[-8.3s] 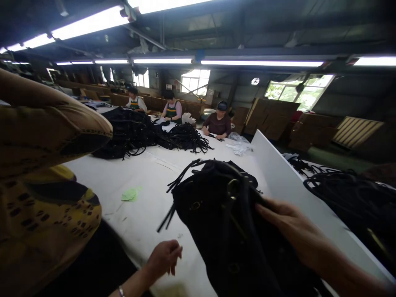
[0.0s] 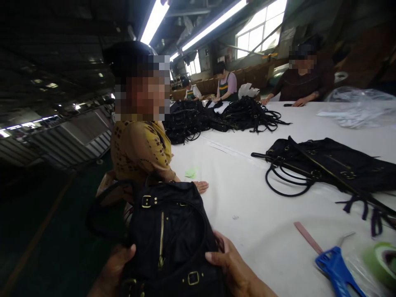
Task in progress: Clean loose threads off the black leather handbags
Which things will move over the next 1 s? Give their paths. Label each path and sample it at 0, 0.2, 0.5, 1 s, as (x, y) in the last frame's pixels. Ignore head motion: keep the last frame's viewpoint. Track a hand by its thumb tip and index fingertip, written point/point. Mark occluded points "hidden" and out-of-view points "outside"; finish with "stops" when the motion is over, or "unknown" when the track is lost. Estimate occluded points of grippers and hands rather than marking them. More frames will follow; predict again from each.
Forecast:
black leather handbag with gold zipper and buckles: (170, 241) (183, 240) (206, 234) (202, 237)
left hand: (136, 239)/(142, 230) (150, 238)/(156, 229) (174, 213)/(178, 213) (172, 203)/(175, 202)
right hand: (209, 257)/(201, 229) (220, 249)/(218, 219) (232, 250)/(240, 220) (246, 254)/(237, 233)

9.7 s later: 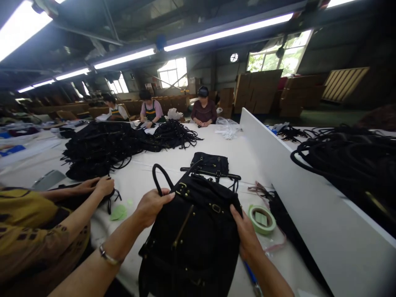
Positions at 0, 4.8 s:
black leather handbag with gold zipper and buckles: (192, 239) (184, 225)
right hand: (231, 204)/(229, 199) (220, 204)/(214, 200)

